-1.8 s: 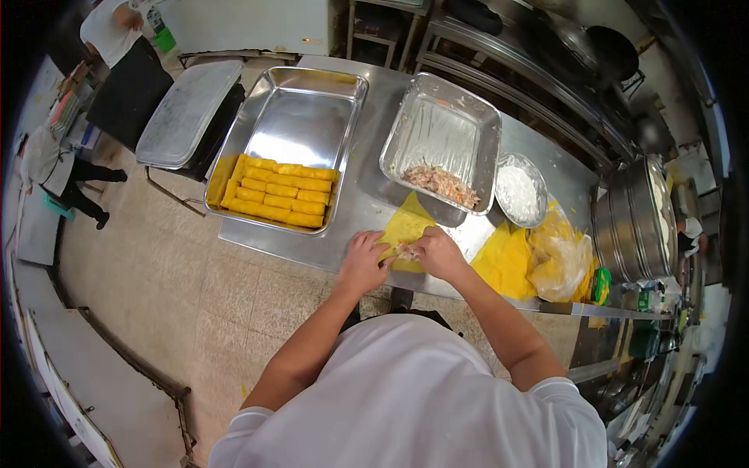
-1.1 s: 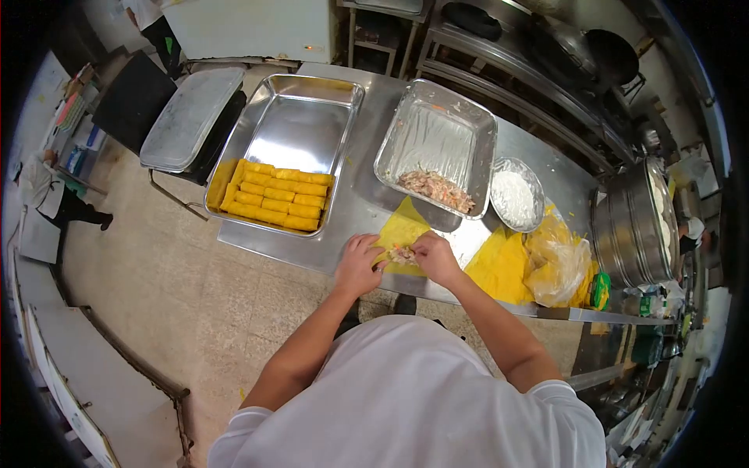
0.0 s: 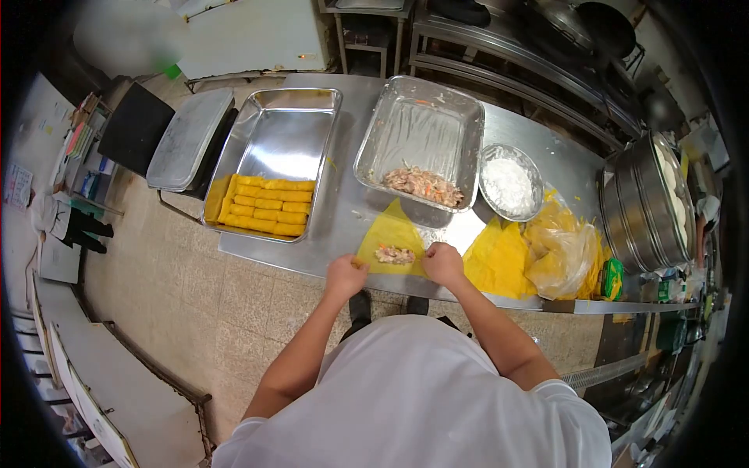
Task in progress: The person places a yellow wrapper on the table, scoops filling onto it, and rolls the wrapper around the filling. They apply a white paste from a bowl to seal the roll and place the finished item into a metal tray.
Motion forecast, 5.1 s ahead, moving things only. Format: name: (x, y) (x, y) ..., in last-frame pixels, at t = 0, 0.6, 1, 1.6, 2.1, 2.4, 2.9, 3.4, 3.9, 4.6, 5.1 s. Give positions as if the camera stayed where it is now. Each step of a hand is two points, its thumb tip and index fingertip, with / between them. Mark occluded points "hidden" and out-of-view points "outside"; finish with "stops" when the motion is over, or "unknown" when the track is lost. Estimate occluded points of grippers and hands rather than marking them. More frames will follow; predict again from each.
yellow spring roll wrapper: (393, 243) (391, 247) (394, 248) (395, 249) (393, 253) (398, 266) (395, 259) (394, 258) (395, 251) (405, 260) (409, 262)
left hand: (367, 265)/(357, 264) (379, 266)/(371, 259) (390, 268)/(384, 259) (397, 285)/(395, 263) (394, 289)/(397, 250) (383, 294)/(399, 271) (391, 277)/(391, 265) (389, 277)/(390, 266) (390, 260)/(391, 252) (401, 279)/(403, 264) (405, 278)/(406, 263)
right hand: (425, 258)/(430, 254) (421, 267)/(423, 268) (429, 261)/(431, 262) (408, 272)/(407, 264) (404, 283)/(398, 265) (422, 294)/(409, 272) (404, 285)/(402, 272) (404, 279)/(400, 265) (405, 269)/(403, 258) (508, 217)/(506, 198) (509, 209)/(495, 198)

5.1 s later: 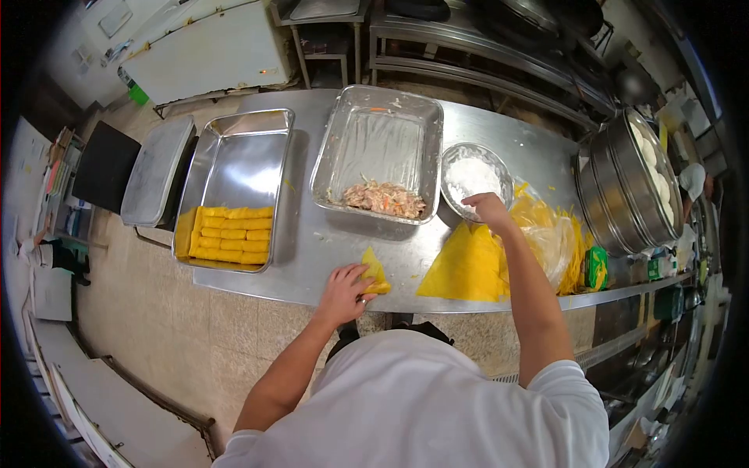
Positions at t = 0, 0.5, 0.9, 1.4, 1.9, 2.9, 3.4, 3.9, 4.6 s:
yellow spring roll wrapper: (374, 280) (372, 280) (372, 281) (372, 281) (369, 277) (367, 251) (363, 251) (250, 191) (255, 204)
left hand: (373, 296)/(372, 280) (371, 296)/(371, 279) (370, 296)/(370, 280) (370, 297)/(370, 280) (369, 289)/(368, 275) (362, 254)/(363, 241) (322, 268)/(312, 257) (301, 277)/(294, 260) (299, 277)/(293, 263)
right hand: (476, 212)/(460, 201) (401, 276)/(379, 260) (392, 267)/(369, 254) (398, 280)/(381, 272) (380, 291)/(375, 277) (379, 262)/(376, 240) (370, 258)/(359, 235) (253, 200)/(253, 190) (253, 201)/(251, 201)

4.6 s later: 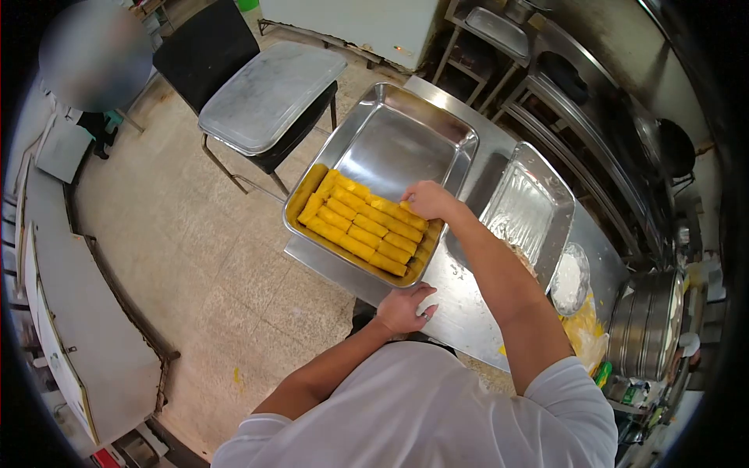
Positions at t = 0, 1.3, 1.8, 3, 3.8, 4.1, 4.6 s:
yellow spring roll wrapper: hidden (543, 345) (540, 344) (489, 328) (478, 322) (482, 324) (504, 332)
left hand: (434, 307)/(432, 291) (520, 335)/(520, 329) (519, 334)/(519, 328) (457, 306)/(459, 292) (442, 321)/(448, 302) (448, 329)/(455, 318) (460, 335)/(466, 319)
right hand: (411, 204)/(403, 201) (545, 348)/(547, 347) (545, 346)/(548, 342) (539, 343)/(542, 339) (509, 326)/(516, 317) (493, 335)/(498, 324) (508, 286)/(511, 260)

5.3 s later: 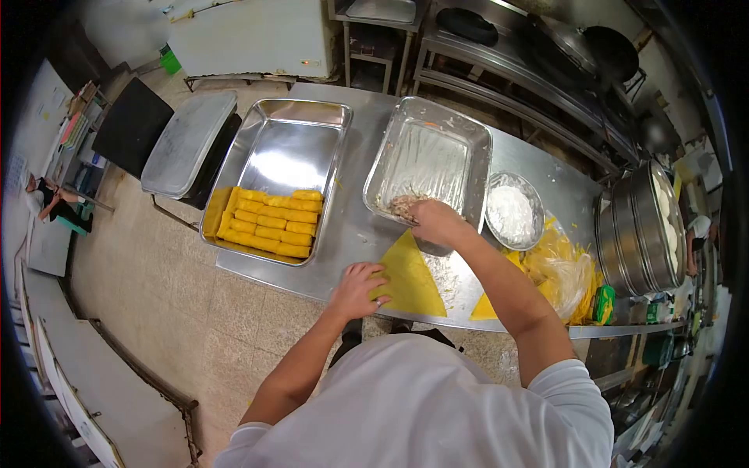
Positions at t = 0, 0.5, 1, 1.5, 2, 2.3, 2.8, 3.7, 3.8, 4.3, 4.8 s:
portion of meat and vegetable filling: hidden hidden (419, 213) (401, 216) (393, 288) (395, 291) (403, 289) stops
right hand: (417, 232)/(417, 218) (424, 231)/(415, 213) (427, 225)/(418, 214) (407, 224)/(404, 217) (397, 291)/(394, 288) (402, 294)/(399, 291) (420, 288)/(418, 285) (441, 242)/(437, 235) (440, 241)/(436, 234) (418, 279)/(414, 278) (420, 290)/(414, 286)

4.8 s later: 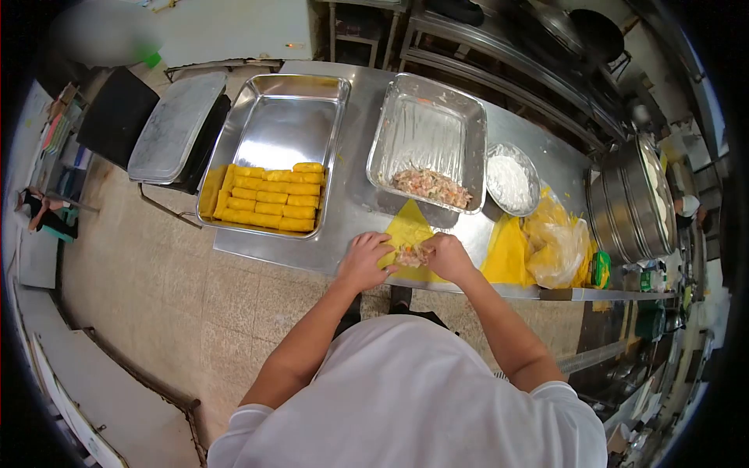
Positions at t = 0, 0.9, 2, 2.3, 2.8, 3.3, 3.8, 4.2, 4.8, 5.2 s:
left hand: (394, 270)/(391, 251) (396, 269)/(392, 250) (392, 262)/(390, 249) (392, 263)/(390, 249) (391, 263)/(390, 248) (391, 262)/(390, 248) (383, 258)/(375, 256) (382, 267)/(372, 265) stops
right hand: (430, 256)/(423, 252) (428, 259)/(424, 257) (465, 211)/(458, 206) (451, 209)/(447, 203) (418, 250)/(415, 250) (432, 259)/(429, 255) (441, 260)/(445, 259) (440, 264)/(442, 265) (464, 215)/(463, 208) (458, 209)/(455, 207)

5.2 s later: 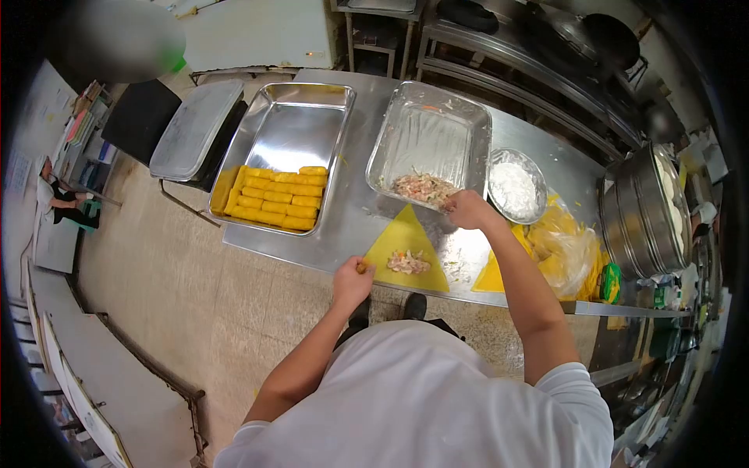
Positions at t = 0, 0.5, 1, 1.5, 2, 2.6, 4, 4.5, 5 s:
left hand: (373, 267)/(366, 264) (371, 265)/(364, 262) (371, 266)/(365, 262) (371, 266)/(364, 262) (369, 263)/(364, 264) (370, 264)/(364, 265) (370, 264)/(366, 266) (371, 266)/(366, 268) (393, 265)/(387, 254)
right hand: (454, 214)/(453, 211) (451, 214)/(449, 206) (407, 260)/(405, 260) (428, 246)/(425, 244) (409, 262)/(411, 256) (408, 261)/(411, 257) (458, 234)/(456, 226) (431, 264)/(436, 261) (428, 270)/(429, 269)

